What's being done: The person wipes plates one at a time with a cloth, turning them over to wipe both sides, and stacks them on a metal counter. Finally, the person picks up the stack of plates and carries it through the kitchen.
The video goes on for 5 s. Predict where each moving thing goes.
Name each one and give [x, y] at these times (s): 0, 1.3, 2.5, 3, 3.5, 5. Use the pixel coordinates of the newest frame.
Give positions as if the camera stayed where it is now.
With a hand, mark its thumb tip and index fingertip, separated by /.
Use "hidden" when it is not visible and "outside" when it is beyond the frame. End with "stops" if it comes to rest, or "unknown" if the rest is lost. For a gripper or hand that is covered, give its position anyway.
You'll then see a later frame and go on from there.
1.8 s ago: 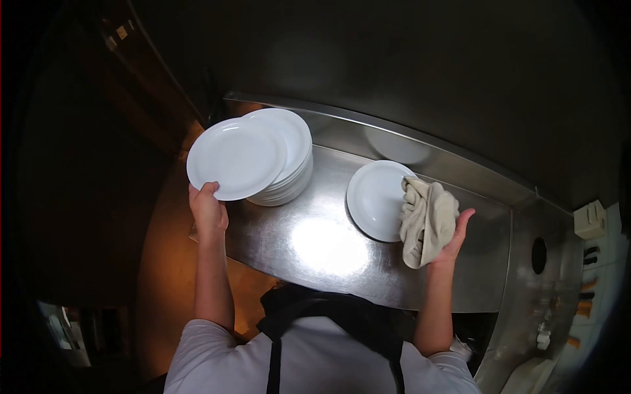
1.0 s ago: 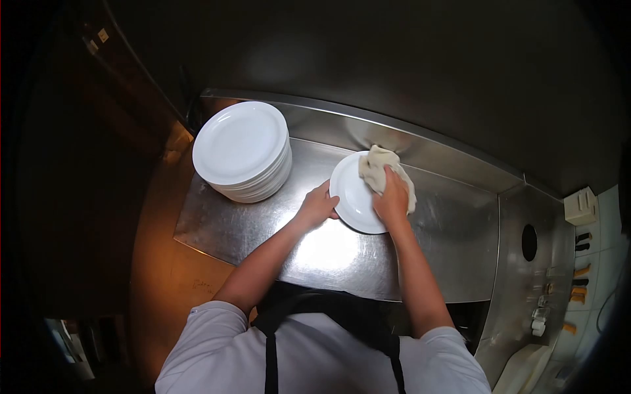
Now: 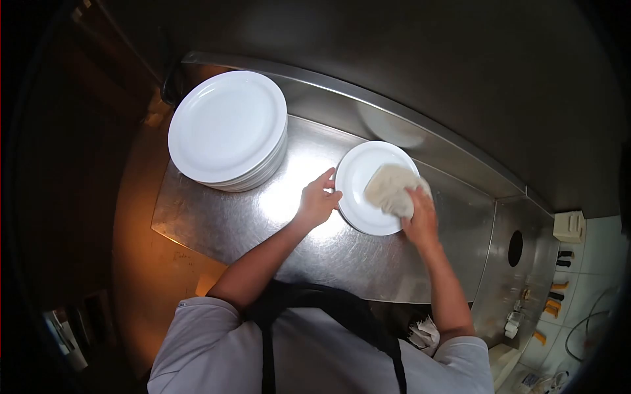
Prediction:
beige cloth: [394, 189] [342, 197] [422, 201] [423, 201] [461, 213] [386, 149]
white plate: [375, 187] [382, 187] [370, 193] [380, 187] [378, 196] [317, 215]
left hand: [339, 195]/[331, 168] [361, 242]/[362, 235] [347, 210]/[335, 185] [360, 159]/[347, 150] [380, 158]/[377, 161] [353, 201]/[351, 199]
right hand: [402, 216]/[403, 190] [360, 221]/[350, 197] [422, 214]/[428, 201] [408, 208]/[430, 194] [433, 244]/[459, 211] [376, 188]/[396, 149]

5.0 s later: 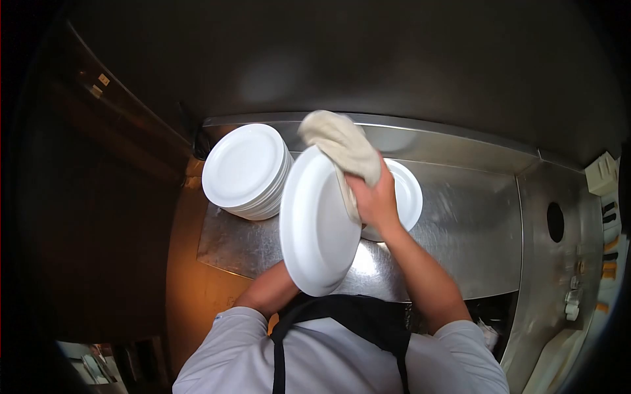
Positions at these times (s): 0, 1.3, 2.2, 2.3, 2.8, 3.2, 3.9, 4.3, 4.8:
beige cloth: [342, 150] [410, 194] [356, 204] [356, 206] [359, 208] [416, 161] [362, 215] [335, 182] [392, 178]
white plate: [319, 221] [367, 131] [227, 182] [226, 189] [237, 170] [241, 164] stops
white plate: [404, 197] [404, 197] [404, 197] [404, 197] [404, 197] [404, 197] [360, 187] [366, 190] [361, 194]
left hand: [340, 200]/[346, 203] [304, 143]/[310, 135] [207, 209]/[205, 199] [207, 213]/[205, 204] [236, 197]/[218, 192] [336, 223]/[317, 204] [346, 214]/[340, 197] [326, 195]/[343, 199] [346, 210]/[342, 196]
right hand: [342, 180]/[353, 148] [402, 178]/[415, 162] [347, 208]/[355, 189] [346, 210]/[355, 189] [352, 211]/[363, 192] [395, 182]/[413, 164] [365, 236]/[368, 214] [336, 204]/[343, 178] [391, 200]/[399, 173]

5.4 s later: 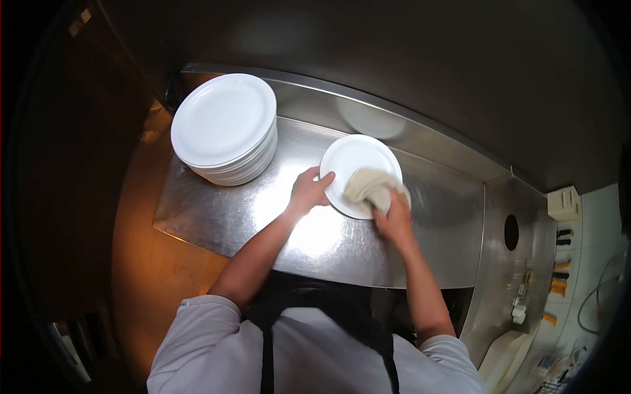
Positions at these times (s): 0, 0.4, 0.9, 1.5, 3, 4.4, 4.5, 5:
beige cloth: [373, 187] [395, 175] [398, 185] [414, 244] [428, 168] [374, 222] [375, 272] [354, 268]
white plate: [359, 173] [368, 184] [378, 209] [407, 303] [417, 240] [350, 258] [348, 228] [392, 224]
left hand: [329, 171]/[323, 171] [337, 149]/[321, 156] [383, 178]/[379, 173] [361, 194]/[357, 194] [363, 217]/[356, 197] [322, 176]/[342, 191] [319, 167]/[337, 184] [340, 150]/[356, 178]
right hand: [376, 209]/[385, 186] [400, 185]/[411, 168] [391, 214]/[386, 189] [392, 299]/[411, 261] [409, 191]/[414, 160] [365, 260]/[358, 233] [368, 295]/[359, 261] [369, 285]/[366, 252]

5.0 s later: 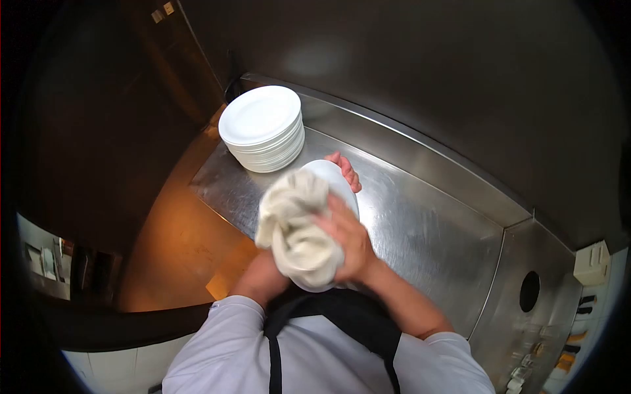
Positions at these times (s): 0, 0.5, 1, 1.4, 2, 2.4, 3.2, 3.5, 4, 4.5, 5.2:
beige cloth: [298, 227] [320, 194] [383, 219] [377, 216] [361, 168] [330, 158] [371, 181] [372, 171] [346, 181] stops
white plate: [333, 192] [328, 258] [337, 195] [340, 168] [291, 216] [306, 228] [238, 110] [245, 115] [249, 106] [250, 109] [261, 152]
stack of white plates: [264, 139] [264, 139] [264, 139] [264, 139] [264, 139] [264, 139] [264, 139] [264, 139] [266, 130] [265, 130] [270, 170]
left hand: [334, 150]/[341, 173] [344, 168]/[348, 184] [372, 145]/[357, 138] [322, 200]/[299, 180] [281, 211]/[287, 194] [289, 208]/[288, 189] [215, 130]/[212, 119] [227, 139]/[204, 128] [227, 127]/[209, 111] [230, 133]/[209, 121] [246, 202]/[209, 190]
right hand: [313, 255]/[309, 212] [331, 225]/[340, 175] [366, 216]/[375, 202] [364, 207]/[361, 196] [340, 201]/[339, 175] [275, 191]/[291, 131] [345, 173]/[361, 162] [335, 164]/[359, 147] [287, 99]/[292, 88] [288, 104]/[286, 93] [312, 140]/[307, 126]

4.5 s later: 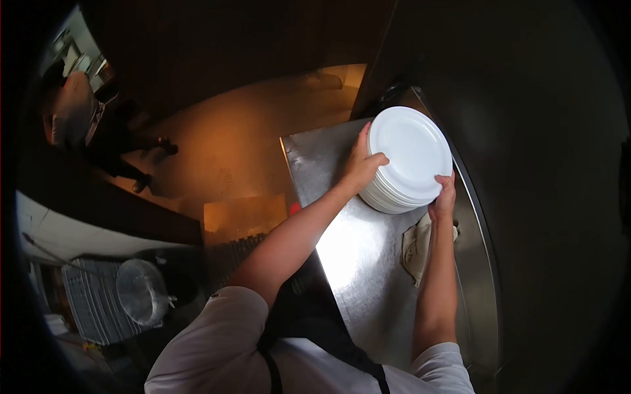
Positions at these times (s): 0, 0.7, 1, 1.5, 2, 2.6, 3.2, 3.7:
white plate: [410, 153] [400, 208] [398, 208] [398, 208] hidden hidden hidden hidden
stack of white plates: [401, 171] [386, 216] [385, 221] [385, 221] hidden hidden hidden hidden
left hand: [383, 159]/[368, 123] [365, 243]/[336, 199] [275, 312]/[270, 299] [245, 367]/[241, 365] [223, 376]/[223, 375] [177, 385]/[182, 386] [131, 388]/[134, 388] unknown
right hand: [439, 178]/[440, 160] [433, 226]/[435, 204] [463, 234]/[475, 227] [179, 372]/[165, 346] [223, 332]/[229, 323] [160, 333]/[164, 330] [141, 359]/[141, 354] [131, 366]/[129, 357]

